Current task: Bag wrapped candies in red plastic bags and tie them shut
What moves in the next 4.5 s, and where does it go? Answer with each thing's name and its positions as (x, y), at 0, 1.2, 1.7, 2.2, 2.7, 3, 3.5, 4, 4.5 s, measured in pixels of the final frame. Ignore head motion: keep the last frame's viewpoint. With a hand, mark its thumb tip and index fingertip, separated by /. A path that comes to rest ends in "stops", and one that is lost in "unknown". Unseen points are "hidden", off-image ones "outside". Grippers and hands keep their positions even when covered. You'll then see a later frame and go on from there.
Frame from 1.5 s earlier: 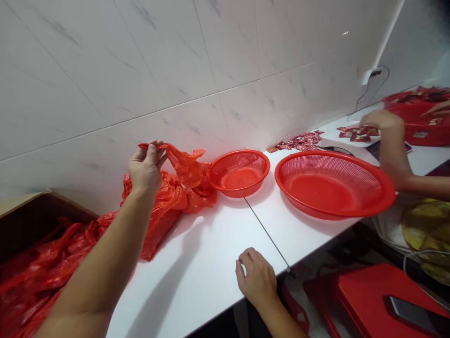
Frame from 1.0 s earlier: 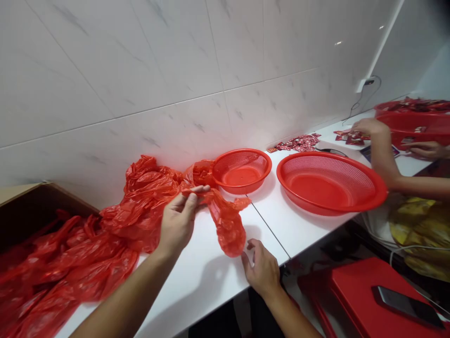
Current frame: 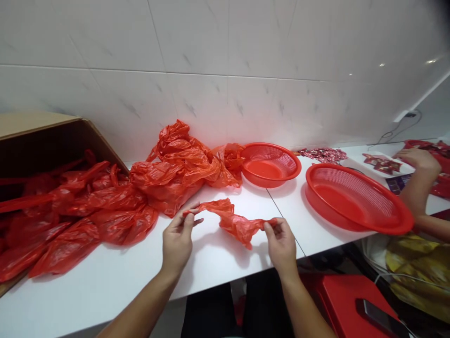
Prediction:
red plastic bag: (236, 223) (261, 234) (254, 241) (243, 223) (244, 218) stops
left hand: (194, 214)/(200, 212) (259, 255)/(243, 233) (236, 243)/(234, 232) (233, 232)/(232, 214) (229, 228)/(236, 211) (232, 228)/(236, 209) (238, 225)/(235, 208) (237, 223)/(234, 209) (233, 220)/(231, 207)
right hand: (266, 223)/(267, 226) (311, 264)/(310, 263) (273, 255)/(259, 225) (259, 235)/(248, 210) (253, 231)/(250, 200) (255, 231)/(250, 200) (258, 232)/(253, 207) (260, 224)/(259, 213) (263, 218)/(261, 210)

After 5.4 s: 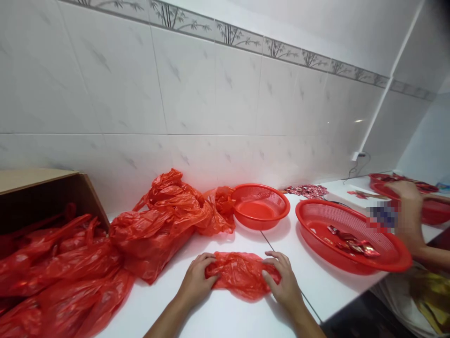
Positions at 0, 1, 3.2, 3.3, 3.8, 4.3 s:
large red plastic colander: (349, 237) (349, 238) (223, 245) (228, 232) (368, 218) (361, 243)
left hand: (215, 274)/(219, 264) (217, 278)/(219, 252) unknown
right hand: (265, 271)/(262, 265) (370, 264)/(341, 261) (261, 266)/(267, 251) (261, 265)/(267, 250) (331, 258)/(332, 252) (318, 252)/(314, 248)

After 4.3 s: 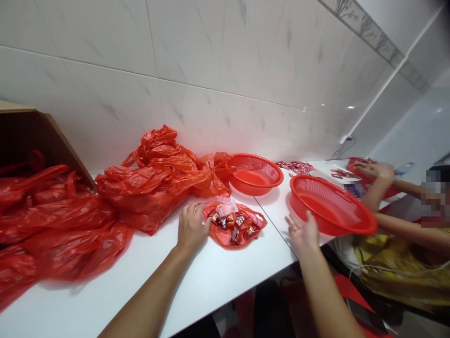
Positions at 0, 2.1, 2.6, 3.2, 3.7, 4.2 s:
red plastic bag: (234, 226) (283, 320) (260, 316) (268, 315) (268, 319) (272, 332)
left hand: (209, 217)/(207, 205) outside/(301, 324) (259, 319)/(264, 307) outside (267, 326)/(267, 321) outside/(272, 313)
right hand: (302, 211)/(297, 210) (281, 335)/(260, 287) (245, 317)/(241, 335) (271, 293)/(267, 319) (269, 302)/(267, 329) (275, 330)/outside

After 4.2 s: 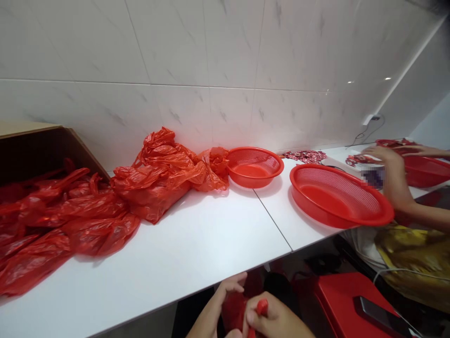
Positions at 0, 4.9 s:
right hand: (242, 311)/(248, 335) (239, 189)/(238, 190)

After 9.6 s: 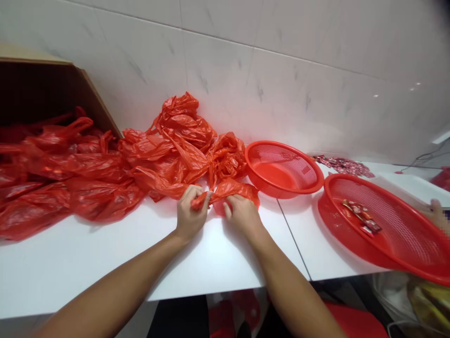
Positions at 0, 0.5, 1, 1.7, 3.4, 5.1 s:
large red plastic colander: (387, 228) (387, 228) (387, 228) (387, 228) (388, 166) (410, 242)
red plastic bag: (232, 193) (240, 204) (225, 192) (229, 206) (256, 240) (257, 240)
bunch of wrapped candies with gold packet: (362, 217) (362, 217) (362, 217) (362, 217) (330, 208) (245, 235)
left hand: (210, 194)/(204, 203) (226, 233)/(226, 233) (238, 224)/(237, 210) (221, 229)/(214, 220) (230, 257)/(238, 212) (236, 254)/(241, 260)

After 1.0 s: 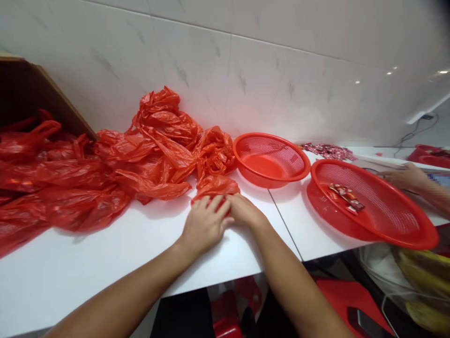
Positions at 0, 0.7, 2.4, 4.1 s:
large red plastic colander: (368, 206) (368, 206) (363, 148) (385, 217)
red plastic bag: (215, 189) (220, 202) (248, 232) (248, 232)
bunch of wrapped candies with gold packet: (346, 198) (346, 198) (316, 194) (238, 228)
left hand: (230, 219)/(228, 205) (213, 225)/(206, 217) (224, 251)/(230, 206) (229, 247)/(234, 253)
right hand: (220, 220)/(218, 202) (235, 202)/(238, 204) (329, 229)/(335, 224) (349, 230)/(344, 222)

